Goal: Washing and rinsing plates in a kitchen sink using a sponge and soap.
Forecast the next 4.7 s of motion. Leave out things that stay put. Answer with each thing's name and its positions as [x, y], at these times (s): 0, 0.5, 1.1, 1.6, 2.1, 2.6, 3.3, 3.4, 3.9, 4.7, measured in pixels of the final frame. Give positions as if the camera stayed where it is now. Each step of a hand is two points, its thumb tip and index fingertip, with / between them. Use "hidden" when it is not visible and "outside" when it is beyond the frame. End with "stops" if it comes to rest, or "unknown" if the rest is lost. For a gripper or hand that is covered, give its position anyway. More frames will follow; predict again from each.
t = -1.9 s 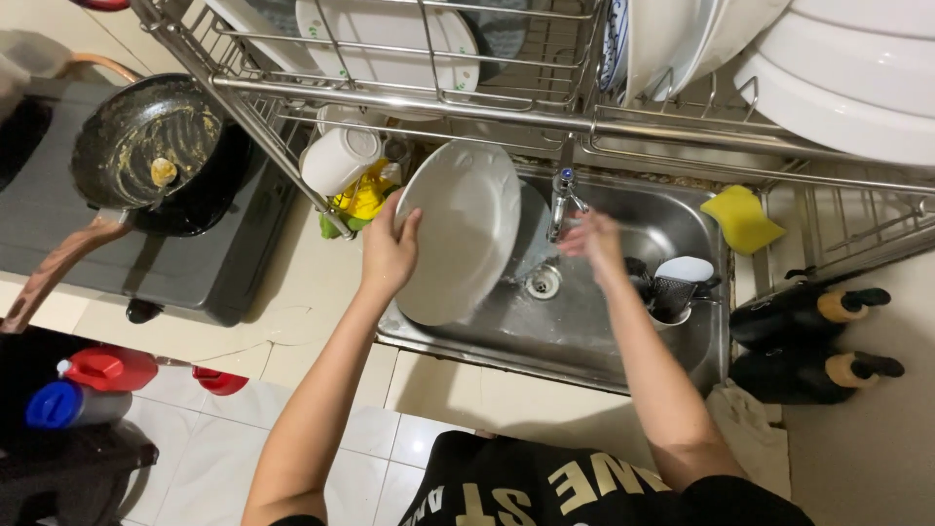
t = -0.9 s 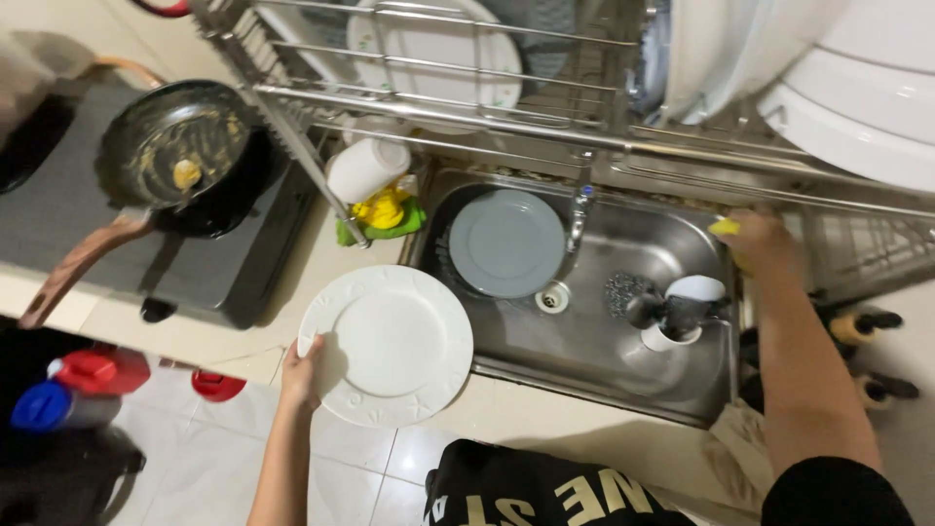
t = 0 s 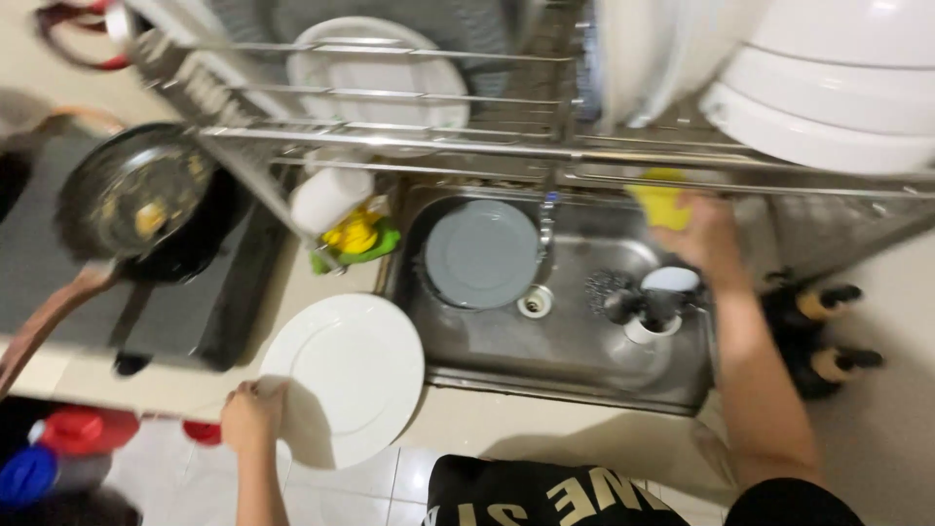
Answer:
yellow sponge: [662, 199] [706, 276] [804, 303] [574, 326] [548, 296] [535, 284] [529, 279] [530, 279] [475, 246] [445, 248]
gray plate: [482, 253] [482, 253] [482, 253] [482, 253] [482, 253] [475, 254] [467, 267] [466, 262] [472, 272] [452, 277]
left hand: [283, 382]/[255, 386] [681, 285]/[674, 281] [791, 293]/[778, 303] [563, 321]/[562, 328] [451, 276]/[419, 262] [438, 276]/[417, 259] [435, 280]/[407, 283] [437, 271]/[412, 272] [446, 280]/[441, 275] [424, 285]/[419, 276]
right hand: [653, 232]/[677, 203] [700, 318]/[706, 296] [861, 316]/[845, 293] [576, 325]/[568, 317] [561, 267]/[553, 282] [524, 256]/[541, 256] [513, 271]/[522, 270] [513, 270]/[524, 268] [483, 250]/[480, 250] [457, 250]/[457, 241]

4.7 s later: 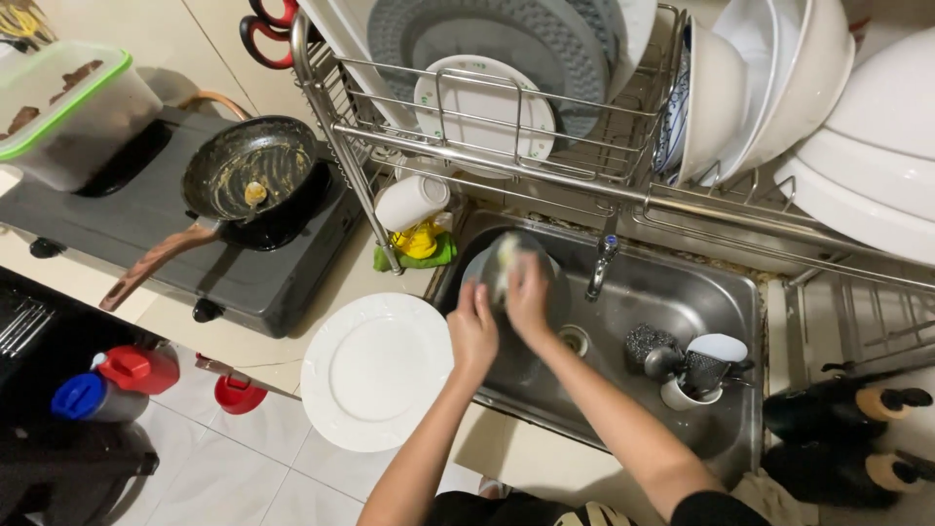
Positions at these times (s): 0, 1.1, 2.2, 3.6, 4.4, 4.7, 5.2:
yellow sponge: [507, 260] [502, 299] [494, 253] [542, 311] [503, 281] [482, 280] [478, 261]
gray plate: [504, 292] [503, 265] [502, 314] [504, 272] [491, 312] [522, 296] [522, 287]
left hand: [481, 290]/[476, 282] [478, 271]/[479, 264] [473, 297]/[475, 299] [488, 278]/[487, 263] [448, 295]/[448, 297] [462, 289]/[474, 301] [463, 286]/[472, 298]
right hand: [514, 268]/[515, 259] [497, 322]/[499, 329] [513, 261]/[502, 263] [522, 314]/[538, 295] [506, 261]/[519, 232] [469, 309]/[479, 275] [489, 281]/[478, 270]

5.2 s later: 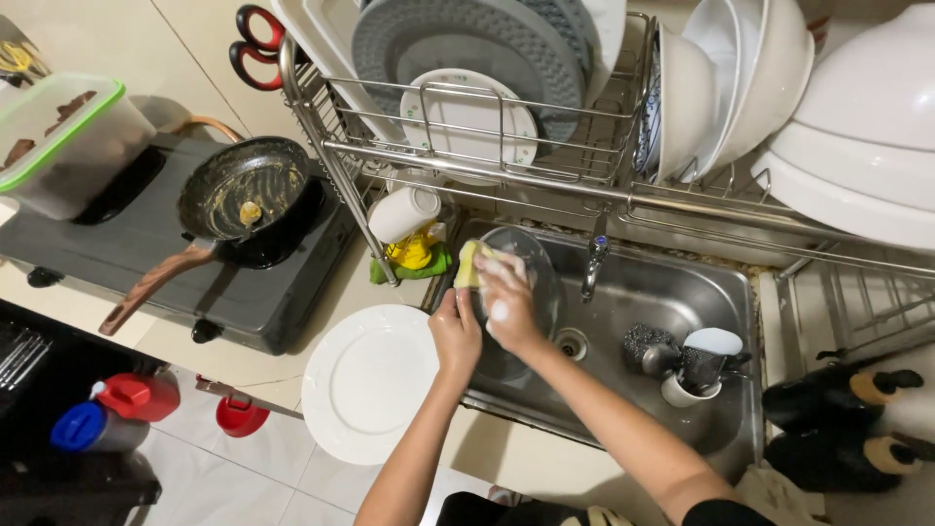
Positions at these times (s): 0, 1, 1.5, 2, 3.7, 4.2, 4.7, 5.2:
yellow sponge: [472, 266] [534, 295] [473, 289] [529, 286] hidden hidden [502, 287] [528, 293]
gray plate: [517, 289] [483, 302] [492, 323] [471, 323] [426, 363] [449, 357] [465, 353] [516, 346]
left hand: [459, 291]/[468, 303] [435, 290]/[448, 294] [455, 310]/[468, 317] [429, 294]/[448, 312] [419, 339]/[422, 328] [436, 334]/[455, 355] [439, 333]/[454, 342] [468, 327]/[481, 334]
right hand: [483, 285]/[472, 274] [536, 316]/[536, 294] [488, 307]/[477, 287] [524, 296]/[526, 283] unknown

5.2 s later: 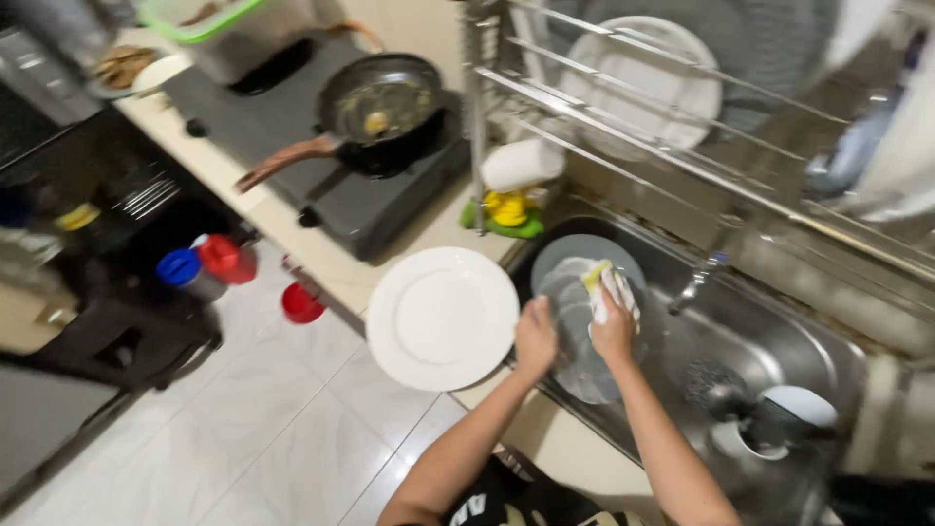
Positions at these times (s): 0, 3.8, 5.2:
yellow sponge: [603, 288] hidden [588, 336]
gray plate: [584, 333] [416, 326] [416, 326]
gray plate: [581, 260] [574, 266] [592, 285]
left hand: [538, 301]/[546, 312] [558, 267]/[561, 273] [552, 274]/[549, 269]
right hand: [592, 324]/[592, 291] [553, 290]/[565, 280] [566, 358]/[590, 323]

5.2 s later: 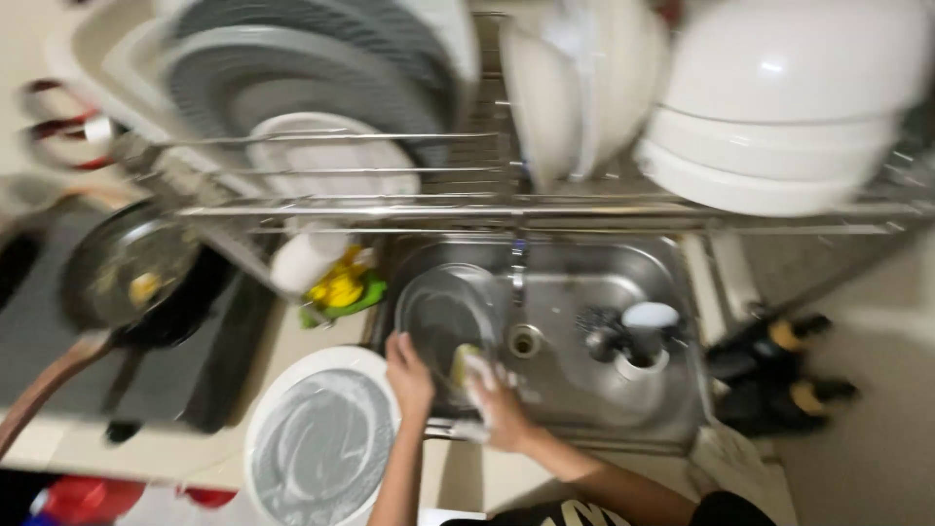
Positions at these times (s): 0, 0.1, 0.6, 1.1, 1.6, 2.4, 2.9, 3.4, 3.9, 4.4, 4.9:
yellow sponge: [470, 373] [488, 379] [509, 335] [408, 332] [457, 281] [406, 361] [406, 350] [467, 333] [455, 357] [420, 363] [428, 324]
gray plate: [446, 329] [470, 331] [458, 366] [421, 351] [414, 325] [413, 320] [417, 331] [416, 333] [402, 359] [327, 444] [323, 451]
left hand: [407, 337]/[406, 330] [426, 346]/[417, 330] [447, 393]/[436, 388] [374, 372]/[389, 380] [362, 362]/[381, 378] [351, 354]/[379, 366] [364, 359]/[381, 386] [365, 362]/[383, 377] [408, 426]/[405, 414] [338, 506]/[352, 489] [371, 502]/[343, 480]
right hand: [461, 406]/[467, 358] [495, 418]/[483, 377] [494, 367]/[497, 334] [406, 342]/[401, 327] [452, 300]/[460, 268] [418, 392]/[407, 382] [425, 355]/[413, 338] [461, 329]/[470, 306] [415, 355]/[437, 322] [405, 353]/[408, 342] [435, 338]/[425, 305]

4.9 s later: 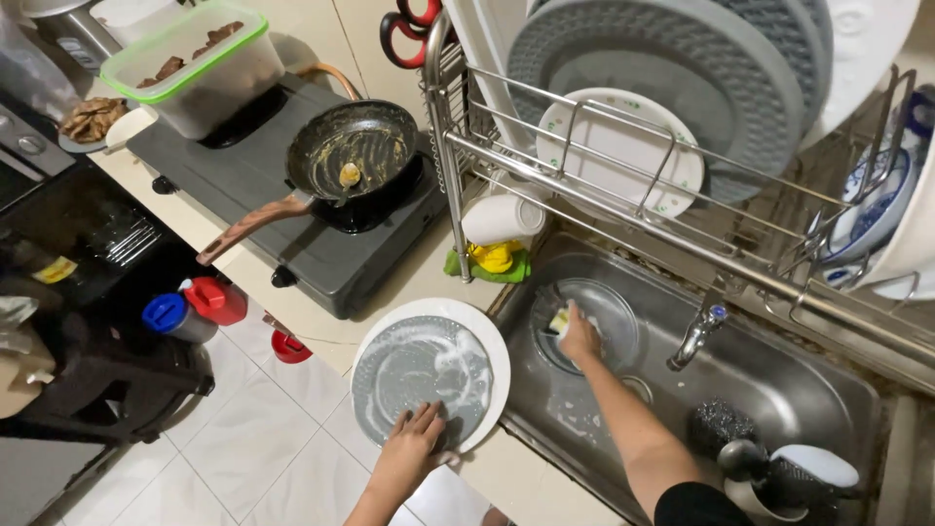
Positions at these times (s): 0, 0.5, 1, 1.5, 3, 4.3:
yellow sponge: [562, 324] [585, 353] [642, 425] [626, 361] [611, 382] [573, 373]
bunch of metal spoons and forks: [555, 304] [571, 377] [600, 381] [600, 417] [583, 438] [550, 422]
left hand: [458, 456]/[443, 422] [566, 307]/[568, 332] [591, 364]/[593, 367] [600, 385]/[600, 398] [589, 398]/[589, 404] [555, 381]/[559, 379]
right hand: [563, 340]/[568, 305] [584, 355]/[568, 348] [632, 410]/[643, 384] [608, 377]/[611, 354] [602, 368]/[612, 361] [572, 379]/[570, 371]

